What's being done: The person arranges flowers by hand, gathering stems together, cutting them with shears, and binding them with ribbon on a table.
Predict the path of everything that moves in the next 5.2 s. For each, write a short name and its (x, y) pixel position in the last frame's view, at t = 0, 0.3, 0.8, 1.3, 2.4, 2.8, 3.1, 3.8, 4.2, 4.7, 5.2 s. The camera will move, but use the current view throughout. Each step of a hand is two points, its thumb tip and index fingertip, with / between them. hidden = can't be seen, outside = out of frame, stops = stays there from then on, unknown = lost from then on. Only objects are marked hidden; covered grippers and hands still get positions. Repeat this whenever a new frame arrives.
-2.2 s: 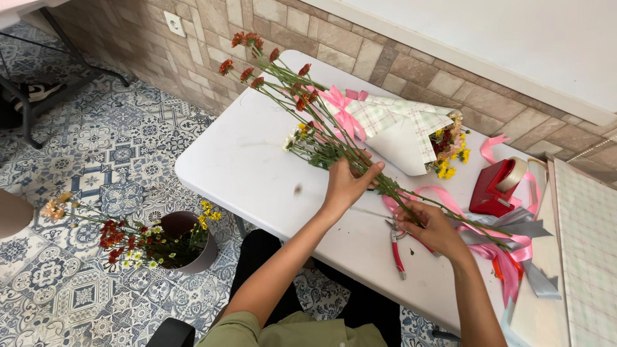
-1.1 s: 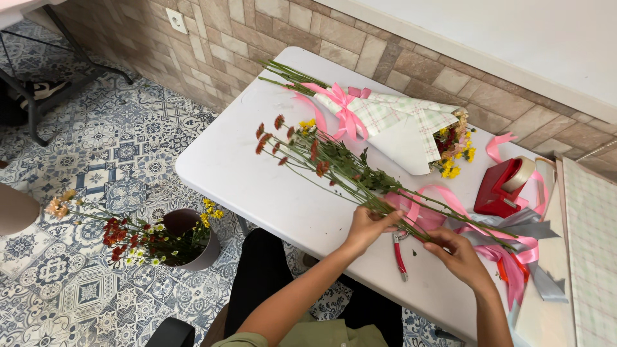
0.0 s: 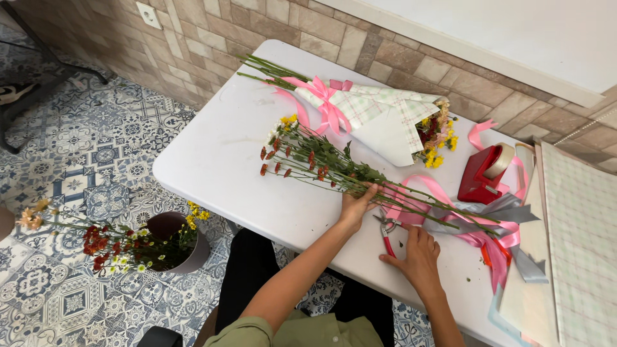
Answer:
bunch of red, white and yellow flowers: (349, 183) (345, 178) (353, 176) (355, 167) (350, 175) (349, 174) (348, 173) stops
left hand: (377, 185)/(375, 186) (375, 181)/(371, 182) (391, 180)/(388, 181) (402, 170)/(397, 172) (381, 189)/(391, 180) (383, 193)/(390, 179) (375, 187)/(385, 180) (364, 194)/(371, 182) (361, 188)/(362, 180) (358, 187)/(356, 181) (352, 184)/(346, 183)
right hand: (380, 257)/(405, 227) (384, 261)/(406, 230) (391, 253)/(409, 230) (420, 198)/(421, 186) (409, 204)/(413, 189) (412, 201)/(416, 193) (407, 201)/(411, 192) (405, 209)/(407, 190) (413, 206)/(414, 196) (418, 205)/(420, 200) (418, 210)/(420, 198)

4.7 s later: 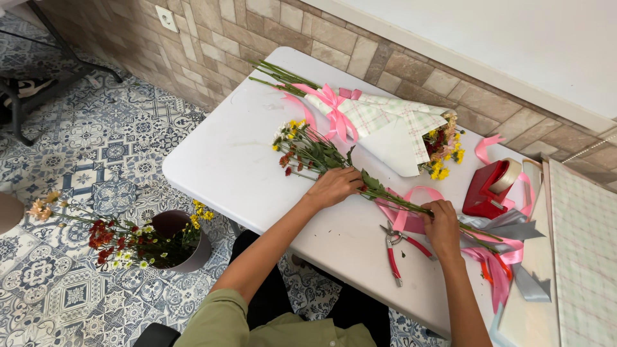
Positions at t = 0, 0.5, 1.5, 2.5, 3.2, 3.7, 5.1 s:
bunch of red, white and yellow flowers: (347, 174) (349, 177) (361, 151) stops
white daisy sprig: hidden hidden hidden (122, 229) (157, 236) (158, 240) (121, 206)
left hand: (361, 192)/(359, 185) (355, 188)/(350, 187) (264, 198)/(267, 196) (163, 241)/(167, 237) (166, 251)/(157, 250) (170, 255)/(161, 253) (139, 221)/(136, 216)
right hand: (420, 212)/(422, 208) (420, 217)/(423, 206) (274, 198)/(272, 195) (165, 207)/(161, 207) (168, 242)/(169, 230) (159, 243)/(165, 230) (116, 210)/(119, 204)

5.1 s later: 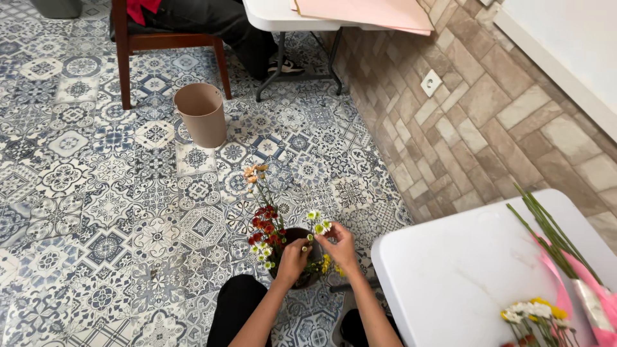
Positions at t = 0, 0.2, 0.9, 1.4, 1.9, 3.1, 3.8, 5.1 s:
bunch of red, white and yellow flowers: (540, 326) (540, 326) (540, 326) (540, 326) (540, 326) outside outside outside
white daisy sprig: (316, 231) (321, 226) (443, 297) outside outside outside hidden hidden
left hand: (312, 247)/(311, 239) (320, 247)/(321, 242) (460, 345)/(461, 329) outside outside outside outside outside
right hand: (314, 236)/(319, 231) (327, 243)/(341, 221) outside/(448, 340) outside outside outside outside outside

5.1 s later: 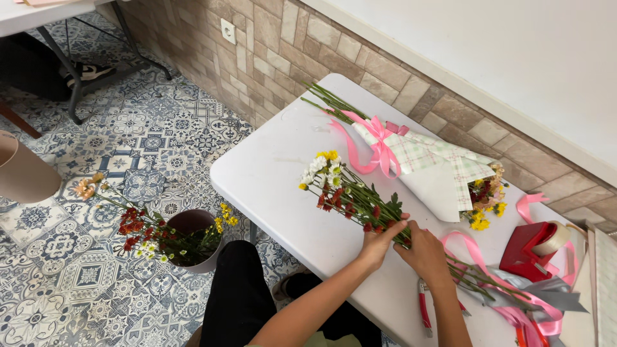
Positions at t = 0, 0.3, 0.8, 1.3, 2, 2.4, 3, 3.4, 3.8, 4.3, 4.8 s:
bunch of red, white and yellow flowers: (381, 214) (382, 216) (371, 184) (387, 240) (395, 217) (395, 220) (387, 222) (387, 224) (383, 226) (383, 225) (394, 227)
left hand: (407, 224)/(402, 213) (410, 228)/(407, 220) (397, 189)/(390, 180) (424, 259)/(424, 260) (422, 232)/(416, 243) (409, 215)/(409, 212) (428, 266)/(436, 238) (415, 256)/(423, 249) (420, 261)/(426, 249) (420, 261)/(423, 246) (475, 269)/(480, 257)
right hand: (393, 249)/(407, 231) (393, 252)/(408, 237) (398, 242)/(412, 212) (412, 327)/(424, 280) (406, 313)/(413, 286) (449, 279)/(449, 261) (432, 264)/(435, 253) (431, 273)/(438, 254) (556, 266)/(559, 267) (542, 255)/(542, 263) (548, 254)/(542, 261)

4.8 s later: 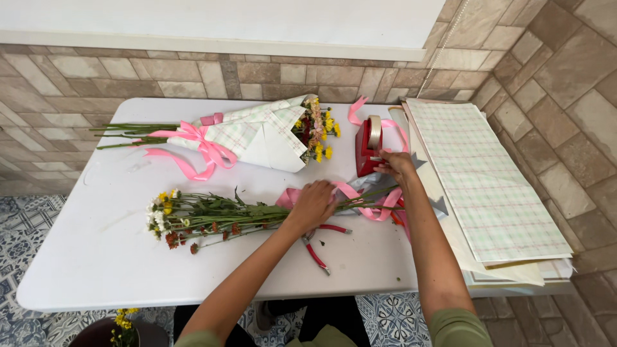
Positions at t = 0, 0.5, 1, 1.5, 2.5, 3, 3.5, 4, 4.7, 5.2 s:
strip of clear tape: hidden (379, 157) (381, 177) (379, 182) (379, 184) (381, 185) (404, 195) (354, 208) (320, 216) (307, 221)
left hand: (336, 201)/(336, 187) (368, 166)/(369, 155) (367, 165)/(367, 155) (368, 165)/(367, 155) (378, 168)/(369, 158) (370, 169)/(368, 157) (366, 169)/(367, 157) (335, 173)/(372, 188) (305, 226)/(303, 223) (305, 226)/(306, 221)
right hand: (380, 149)/(383, 155) (381, 151)/(381, 157) (385, 186)/(386, 191) (379, 193)/(379, 199) (378, 198)/(378, 202) (384, 202)/(384, 204) (414, 194)/(416, 195) (366, 218)/(364, 219) (335, 220)/(339, 205) (308, 222)/(309, 214)

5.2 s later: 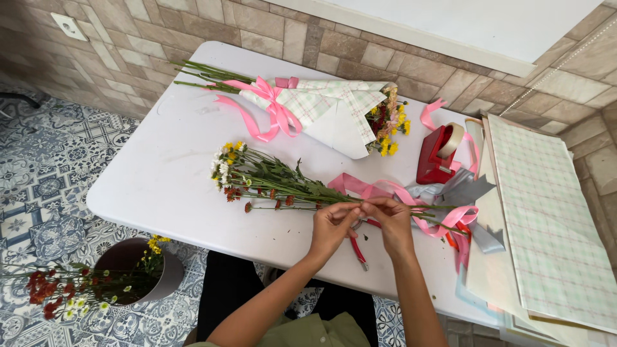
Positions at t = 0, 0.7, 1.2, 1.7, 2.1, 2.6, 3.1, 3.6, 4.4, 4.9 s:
strip of clear tape: (362, 204) (392, 211) (389, 215) (356, 213) (350, 205) (348, 204) (348, 203) (348, 204) (351, 200) (350, 199)
left hand: (361, 209)/(361, 204) (337, 213)/(345, 193) (329, 204)/(339, 193) (329, 202)/(338, 195) (329, 204)/(338, 195) (347, 219)/(337, 199) (349, 220)/(338, 201) (342, 213)/(338, 200) (345, 209)/(339, 201) (345, 207)/(336, 200)
right hand: (362, 205)/(365, 199) (391, 212)/(396, 207) (391, 217)/(393, 211) (356, 220)/(358, 215) (350, 211)/(351, 206) (351, 205)/(351, 206) (352, 205)/(352, 206) (350, 211)/(352, 205) (353, 200)/(353, 199) (352, 199)/(352, 199)

